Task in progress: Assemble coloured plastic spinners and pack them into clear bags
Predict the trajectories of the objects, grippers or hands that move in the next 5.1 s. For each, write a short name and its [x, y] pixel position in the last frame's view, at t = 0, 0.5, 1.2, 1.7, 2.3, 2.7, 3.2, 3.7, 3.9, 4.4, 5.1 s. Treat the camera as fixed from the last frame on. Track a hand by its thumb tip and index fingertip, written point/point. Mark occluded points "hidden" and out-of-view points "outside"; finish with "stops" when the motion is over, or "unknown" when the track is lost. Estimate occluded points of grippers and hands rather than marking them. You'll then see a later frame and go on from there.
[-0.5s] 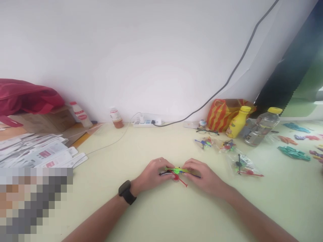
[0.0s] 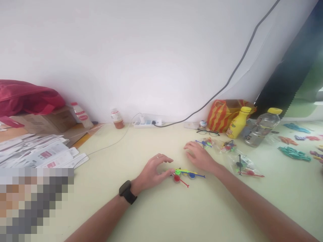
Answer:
clear plastic bag: hidden [187, 130] [186, 138] [177, 132] [174, 123] [168, 124] [170, 136] [171, 135] [169, 136] [167, 137] [166, 139]
left hand: [173, 171]/[174, 164] [165, 159]/[167, 159] [176, 137]/[175, 140] [170, 139]/[169, 137] [177, 136]/[176, 134] [167, 129]/[171, 127] [173, 139]/[172, 140] [168, 141]/[167, 139] [163, 133]/[163, 132] [163, 128]/[168, 126] [167, 147]/[166, 129]
right hand: [188, 153]/[183, 151] [181, 136]/[179, 137] [187, 136]/[183, 127] [186, 130]/[187, 129] [180, 127]/[185, 129] [177, 141]/[180, 140] [172, 133]/[169, 132] [178, 126]/[179, 127] [178, 126]/[177, 127] [181, 133]/[170, 127] [174, 134]/[174, 136]

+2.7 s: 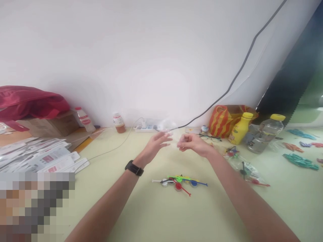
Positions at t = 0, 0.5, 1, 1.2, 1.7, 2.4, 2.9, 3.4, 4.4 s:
black plastic spinner: [171, 179] [171, 179] [171, 179] [171, 179] [171, 179] [171, 179] [172, 170] [180, 137] [168, 131]
yellow plastic spinner: [187, 178] [187, 178] [187, 178] [187, 178] [187, 178] [187, 178] [188, 176] [184, 150] [172, 141]
clear plastic bag: [170, 129] [172, 141] [173, 141] [170, 142] [169, 143] [168, 144] [158, 148] [161, 149] [168, 153]
left hand: [169, 135]/[172, 132] [174, 145]/[173, 146] [170, 147]/[169, 144] [165, 139]/[165, 138] [165, 134]/[170, 132] [169, 153]/[168, 134] [164, 151]/[162, 135] [168, 154]/[167, 138] [171, 144]/[172, 137]
right hand: [179, 147]/[182, 146] [174, 139]/[171, 138] [180, 131]/[181, 133] [180, 132]/[179, 133] [183, 139]/[172, 133] [176, 140]/[176, 141] [180, 179]/[179, 177] [181, 146]/[184, 146] [173, 135]/[174, 136]

